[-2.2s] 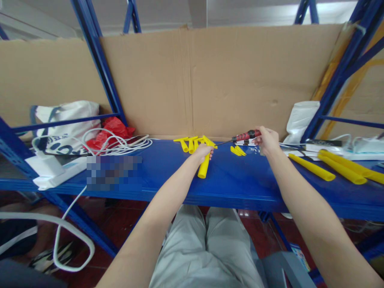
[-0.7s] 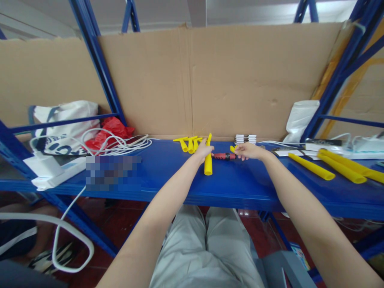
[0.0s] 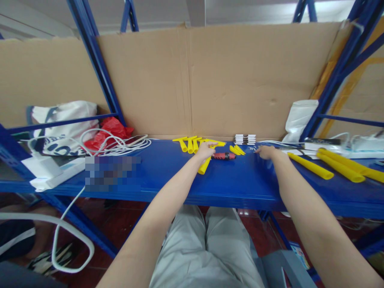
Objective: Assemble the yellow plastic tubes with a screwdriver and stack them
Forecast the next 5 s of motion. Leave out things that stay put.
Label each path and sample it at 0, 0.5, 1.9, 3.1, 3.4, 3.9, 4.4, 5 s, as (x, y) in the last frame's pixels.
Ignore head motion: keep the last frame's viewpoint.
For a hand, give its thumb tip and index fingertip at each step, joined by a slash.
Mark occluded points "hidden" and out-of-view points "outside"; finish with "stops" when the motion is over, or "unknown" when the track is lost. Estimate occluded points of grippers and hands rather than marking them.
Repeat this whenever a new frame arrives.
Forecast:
yellow T-shaped plastic tube: (208, 159) (210, 158) (216, 156) (221, 148) (221, 147) (211, 152) (208, 156) (209, 156)
left hand: (213, 152)/(218, 143) (215, 154)/(222, 146) (219, 154)/(225, 145) (218, 153)/(227, 144) (218, 154)/(229, 144) (215, 147)/(222, 134) (214, 149)/(212, 135) (216, 150)/(214, 136)

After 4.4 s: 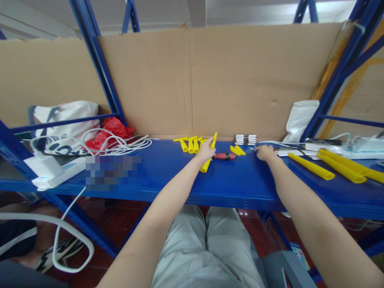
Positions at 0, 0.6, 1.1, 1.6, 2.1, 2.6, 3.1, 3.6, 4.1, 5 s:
red and black screwdriver: (220, 156) (220, 156) (220, 156) (220, 156) (220, 156) (220, 156) (223, 156) (224, 147) (241, 135) (241, 131)
yellow T-shaped plastic tube: (209, 156) (210, 156) (213, 159) (215, 160) (216, 160) (217, 159) (214, 156) (210, 155) (210, 158) (211, 160)
left hand: (215, 150)/(213, 136) (216, 150)/(215, 136) (221, 152)/(220, 138) (226, 152)/(225, 139) (227, 154)/(228, 141) (228, 153)/(228, 140) (221, 147)/(219, 136) (214, 145)/(210, 134) (214, 151)/(210, 141) (217, 153)/(216, 144)

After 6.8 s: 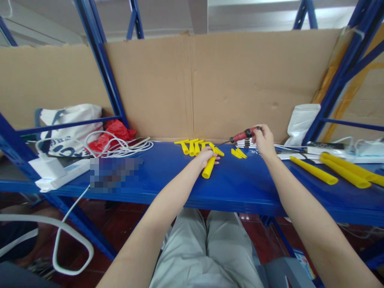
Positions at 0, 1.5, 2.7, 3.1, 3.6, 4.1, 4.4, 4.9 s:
right hand: (253, 130)/(253, 129) (258, 122)/(261, 130) (254, 124)/(256, 128) (255, 122)/(257, 131) (254, 123)/(258, 132) (253, 123)/(252, 128) (252, 124)/(257, 133) (251, 127)/(253, 136)

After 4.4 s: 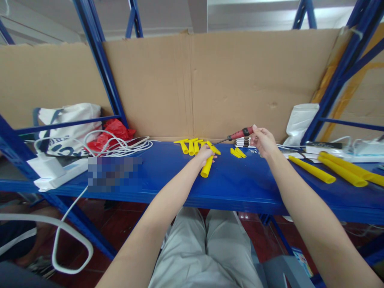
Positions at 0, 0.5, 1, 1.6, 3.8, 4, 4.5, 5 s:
red and black screwdriver: (237, 134) (239, 138) (243, 143) (243, 154) (245, 158) stops
yellow T-shaped plastic tube: (209, 162) (209, 162) (208, 160) (210, 159) (219, 161) stops
right hand: (251, 123)/(255, 132) (250, 126)/(252, 135) (253, 130)/(256, 136) (251, 148)/(254, 152) (256, 141)/(259, 133) (255, 139)/(255, 129) (251, 141)/(247, 136) (250, 144)/(249, 141)

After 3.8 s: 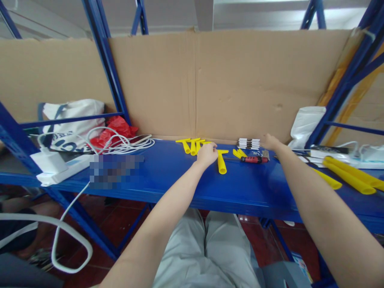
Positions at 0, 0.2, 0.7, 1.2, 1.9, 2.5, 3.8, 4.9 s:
black and white packaging card: hidden hidden hidden hidden (250, 145) (246, 133) (221, 148) (226, 138)
right hand: (260, 143)/(263, 135) (259, 141)/(259, 131) (254, 143)/(251, 138) (253, 146)/(252, 143) (252, 146)/(251, 143) (251, 139)/(251, 136) (231, 148)/(233, 149) (231, 137)/(236, 141)

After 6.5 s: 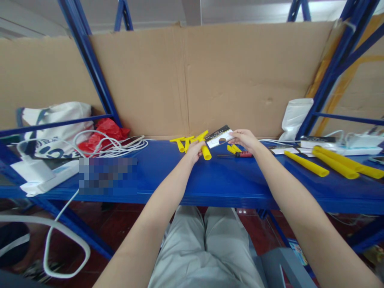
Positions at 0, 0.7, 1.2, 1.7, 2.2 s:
yellow T-shaped plastic tube: (203, 146) (197, 144) (196, 142) (222, 155) (228, 155)
black and white packaging card: (219, 137) (222, 142) (209, 143) (211, 139) (213, 138)
left hand: (207, 143)/(204, 141) (192, 136)/(191, 140) (198, 136)/(198, 137) (209, 141)/(209, 140) (207, 135)/(208, 136)
right hand: (228, 133)/(229, 135) (231, 136)/(230, 137) (218, 139)/(221, 142) (219, 135)/(222, 138) (224, 138)/(223, 136)

